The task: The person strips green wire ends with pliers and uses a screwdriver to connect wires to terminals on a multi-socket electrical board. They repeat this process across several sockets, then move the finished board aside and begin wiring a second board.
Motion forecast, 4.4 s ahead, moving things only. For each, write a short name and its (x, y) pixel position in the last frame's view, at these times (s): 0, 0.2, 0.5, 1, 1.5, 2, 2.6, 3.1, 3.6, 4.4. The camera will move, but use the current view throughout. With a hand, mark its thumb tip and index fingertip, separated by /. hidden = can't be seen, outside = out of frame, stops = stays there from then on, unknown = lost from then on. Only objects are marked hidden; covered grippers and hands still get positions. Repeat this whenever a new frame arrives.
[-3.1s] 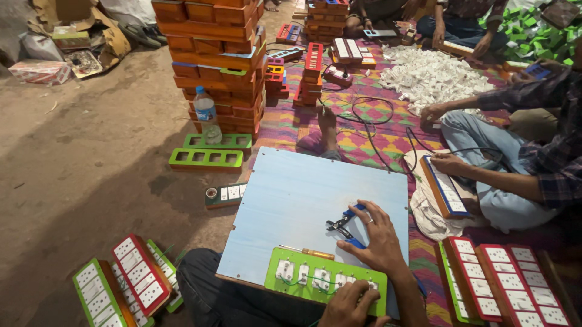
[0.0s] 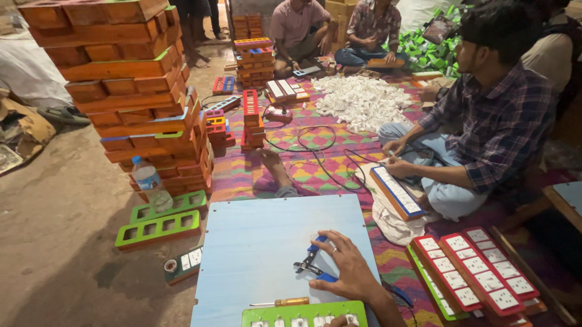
blue-handled wire stripper pliers: (308, 263) (310, 268) (310, 267) (310, 267) (310, 268) (311, 268) outside outside outside outside
right hand: (311, 285)/(314, 243) (312, 288)/(315, 246) (313, 288)/(316, 246) (313, 287)/(317, 242) (313, 288)/(317, 244) (315, 284)/(319, 244) outside outside outside outside

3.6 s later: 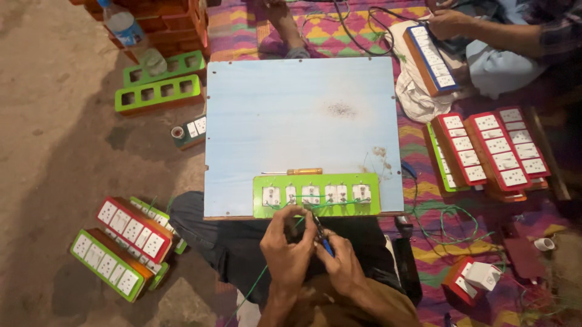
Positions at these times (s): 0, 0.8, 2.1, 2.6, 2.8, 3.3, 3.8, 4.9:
blue-handled wire stripper pliers: (321, 235) (309, 256) outside (356, 214) (342, 216) (342, 239) (360, 217) (375, 228)
green wire: (301, 219) (276, 256) (463, 268) (341, 268) (339, 266) (334, 281) (330, 264) (344, 264)
left hand: (308, 215)/(298, 207) (275, 266)/(263, 257) (201, 271)/(198, 252) (260, 275)/(253, 229) (326, 222)/(324, 203) (343, 241)/(317, 247) (329, 212)/(322, 210) (376, 214)/(349, 207)
right hand: (314, 242)/(312, 236) (302, 274)/(307, 252) outside (355, 219)/(372, 207) (339, 223)/(358, 211) (347, 263)/(346, 245) (365, 232)/(379, 214) (383, 237)/(379, 225)

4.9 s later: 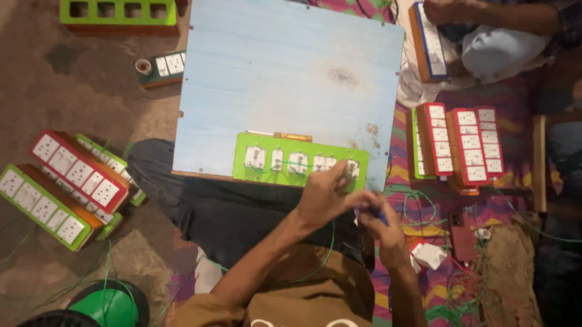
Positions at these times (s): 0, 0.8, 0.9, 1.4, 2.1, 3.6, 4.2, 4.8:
blue-handled wire stripper pliers: (376, 212) (328, 122) stops
yellow-handled screwdriver: (280, 135) (280, 135) (280, 135) (334, 153) (313, 171) (348, 199) (346, 194) (346, 193)
green wire: (332, 241) (306, 238) (311, 245) (314, 243) (316, 242) (302, 248) stops
left hand: (371, 193)/(345, 184) (308, 183)/(294, 176) (309, 181)/(294, 174) (310, 174)/(300, 169) (306, 177)/(297, 169) (294, 188)/(297, 174) (293, 191)/(300, 174) (292, 194)/(304, 169)
right hand: (370, 215)/(367, 202) (294, 137)/(287, 137) (305, 140)/(300, 136) (344, 147)/(360, 114) (311, 198)/(307, 173) (326, 184)/(330, 179) (323, 175)/(329, 171) (324, 176)/(330, 170)

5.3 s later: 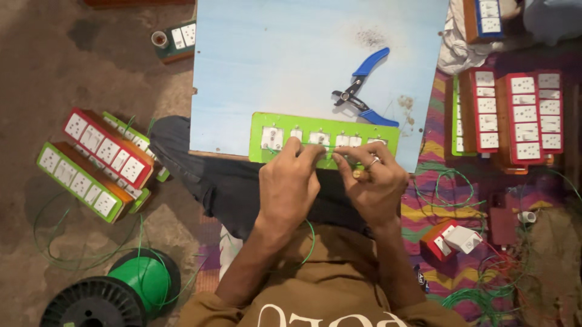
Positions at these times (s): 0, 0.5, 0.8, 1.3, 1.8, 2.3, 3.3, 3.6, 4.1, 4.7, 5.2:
yellow-handled screwdriver: (359, 174) (351, 167) (361, 156) (354, 153) (346, 156) (342, 156) (343, 160) (342, 155) (339, 162) (345, 164) (346, 175)
green wire: (313, 240) (313, 241) (317, 235) (323, 235) (329, 234) (332, 233) (331, 233) (326, 234) (325, 234) (328, 247) (335, 245)
left hand: (313, 162)/(321, 150) (315, 163)/(320, 146) (326, 150)/(322, 142) (330, 160)/(335, 145) (325, 161)/(331, 141) (324, 156)/(330, 140) (322, 155)/(330, 139) (320, 157)/(329, 141) (318, 159)/(326, 140) (341, 168)/(335, 146) (337, 163)/(330, 163)
right hand: (336, 156)/(340, 148) (334, 152)/(338, 144) (346, 152)/(355, 121) (355, 152)/(379, 141) (328, 157)/(348, 151) (342, 164)/(340, 156) (346, 167)/(343, 148) (342, 160)/(337, 142) (336, 168)/(337, 148) (349, 162)/(347, 141) (348, 175)/(339, 157)

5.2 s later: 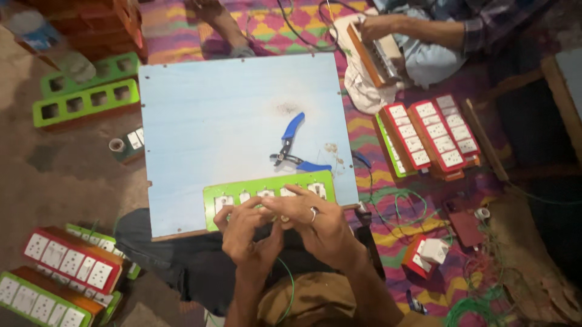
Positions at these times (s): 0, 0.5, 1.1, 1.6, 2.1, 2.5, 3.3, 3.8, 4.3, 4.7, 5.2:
blue-handled wire stripper pliers: (284, 156) (284, 156) (284, 156) (284, 156) (308, 130) (271, 238) (261, 240) (271, 251) (292, 208) (290, 198) (318, 195)
yellow-handled screwdriver: (284, 216) (288, 212) (262, 187) (243, 169) stops
green wire: (293, 283) (291, 274) (281, 277) (275, 273) (192, 208) (215, 211) (245, 233) (248, 243) (258, 200) (268, 195) (276, 194)
left hand: (279, 210)/(269, 210) (276, 210)/(285, 200) (253, 218)/(252, 199) (268, 224)/(256, 206) (215, 214)/(211, 201) (214, 214)/(207, 210) (252, 240)/(247, 232) (253, 236)/(232, 256) (254, 204)/(247, 202) (269, 196)/(257, 192) (293, 192)/(272, 203)
right hand: (286, 216)/(271, 202) (278, 222)/(291, 204) (318, 138)/(314, 113) (269, 150)/(262, 133) (313, 144)/(318, 115) (287, 241)/(273, 236) (257, 252)/(251, 220) (263, 259)/(268, 245) (290, 218)/(294, 195) (295, 211)/(293, 182) (306, 208)/(308, 201)

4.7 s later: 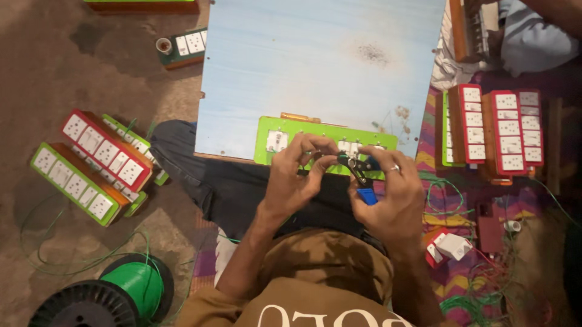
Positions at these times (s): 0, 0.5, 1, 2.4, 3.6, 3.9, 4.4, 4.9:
blue-handled wire stripper pliers: (356, 167) (383, 171) (346, 82) stops
yellow-handled screwdriver: (313, 120) (313, 120) (311, 120) (301, 160) (322, 174) (319, 169) stops
green wire: (332, 156) (334, 154) (297, 157) (284, 157) (290, 154) (289, 153) (293, 153) (296, 152)
left hand: (331, 157)/(322, 150) (354, 158)/(327, 162) (297, 156)/(278, 153) (294, 156)/(283, 145) (279, 159)/(274, 147) (280, 161)/(276, 152) (279, 165)/(281, 152) (281, 162)/(290, 143)
right hand: (355, 181)/(365, 151) (362, 179)/(365, 172) (318, 113)/(317, 98) (298, 153)/(290, 151) (304, 159)/(306, 152) (302, 154)/(306, 143) (302, 155)/(307, 144) (305, 153)/(310, 145)

